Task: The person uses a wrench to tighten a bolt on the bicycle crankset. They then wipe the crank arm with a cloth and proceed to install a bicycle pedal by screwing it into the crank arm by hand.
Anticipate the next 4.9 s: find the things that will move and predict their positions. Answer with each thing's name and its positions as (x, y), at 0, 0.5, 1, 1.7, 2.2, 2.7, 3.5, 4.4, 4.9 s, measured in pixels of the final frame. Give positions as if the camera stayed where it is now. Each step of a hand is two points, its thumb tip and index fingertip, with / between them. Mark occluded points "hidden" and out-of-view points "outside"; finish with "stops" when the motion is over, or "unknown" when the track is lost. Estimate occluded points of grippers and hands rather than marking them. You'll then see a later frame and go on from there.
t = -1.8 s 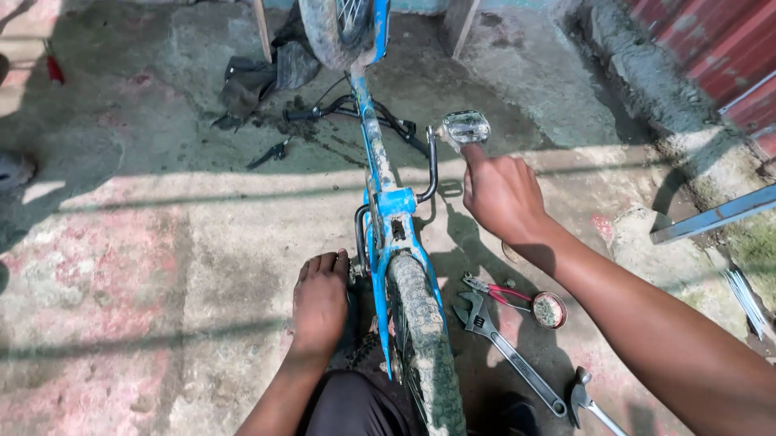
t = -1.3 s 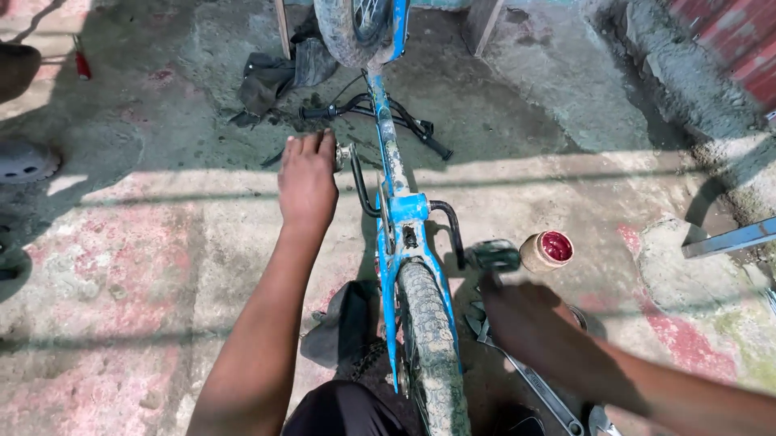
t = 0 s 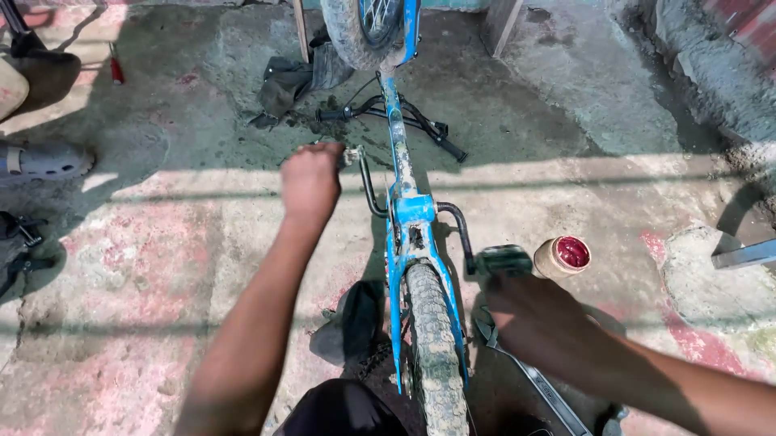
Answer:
metal bicycle pedal: (502, 262) (513, 234) (528, 199) (526, 200) (514, 263) (491, 249) (522, 253) (511, 253) (504, 253)
metal bicycle pedal: (325, 156) (335, 159) (342, 217) (346, 215) (340, 165) (330, 167) (343, 175) (338, 157) (337, 146)
black bicycle crank arms: (461, 226) (464, 222) (460, 205) (456, 206) (464, 226) (458, 222) (469, 222) (465, 225) (461, 218)
left hand: (328, 161)/(334, 154) (343, 202)/(343, 169) (353, 238)/(359, 209) (356, 219)/(357, 219) (346, 172)/(346, 163) (337, 177)/(341, 161) (351, 185)/(351, 170) (335, 158)/(347, 153) (339, 155)/(339, 139)
right hand: (503, 308)/(491, 296) (511, 276)/(509, 270) (552, 266)/(543, 249) (541, 301)/(532, 228) (537, 352)/(520, 287) (492, 307)/(487, 293) (546, 351)/(530, 282) (494, 288)/(491, 284) (566, 286)/(557, 280)

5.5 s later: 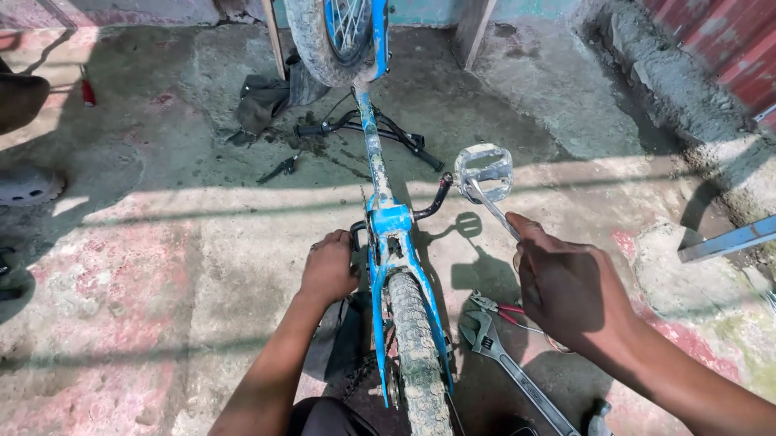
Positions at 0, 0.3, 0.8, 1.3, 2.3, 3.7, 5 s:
small silver wrench: (495, 211) (475, 211) (446, 170) (432, 164) (434, 175) hidden hidden
dark grey cloth: (343, 342) (343, 342) (343, 342) (343, 342) (343, 342) (323, 352) (230, 316)
metal bicycle pedal: (484, 172) (469, 170) (453, 151) (440, 146) (442, 159) (432, 172) (432, 172)
metal bicycle pedal: (312, 233) (316, 277) (316, 277) (316, 277) (316, 277) (316, 277) hidden
black bicycle crank arms: (436, 200) (430, 201) (422, 191) (408, 188) (411, 199) (401, 207) (401, 207)
left hand: (352, 268)/(349, 242) (343, 232)/(361, 247) (339, 223)/(357, 255) (338, 214)/(345, 255) (336, 221)/(351, 259) (307, 360)/(312, 348) (250, 263)/(288, 246)
right hand: (533, 267)/(513, 218) (501, 263)/(491, 219) (457, 209)/(459, 184) (434, 199)/(439, 181) (428, 201)/(441, 185) (460, 266)/(458, 252) (327, 285)/(331, 292)

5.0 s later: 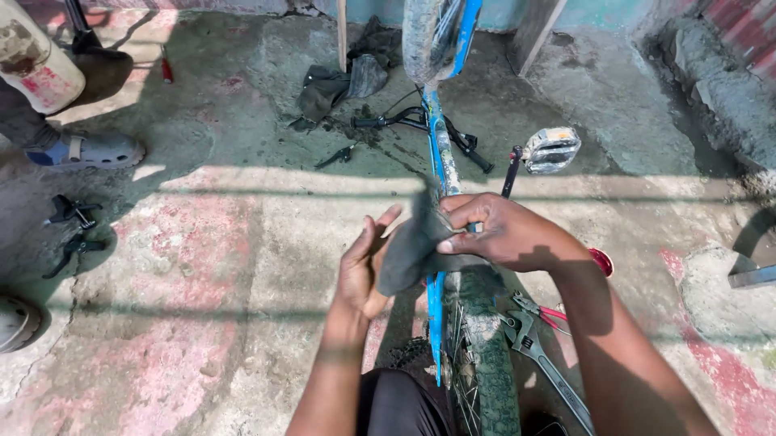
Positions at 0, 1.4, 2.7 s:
dark grey cloth: (412, 245) (337, 274) (430, 287)
left hand: (369, 221)/(398, 211) (305, 202)/(338, 222) (385, 216)/(394, 193)
right hand: (444, 245)/(446, 252) (464, 237)/(374, 204) (421, 284)/(399, 276)

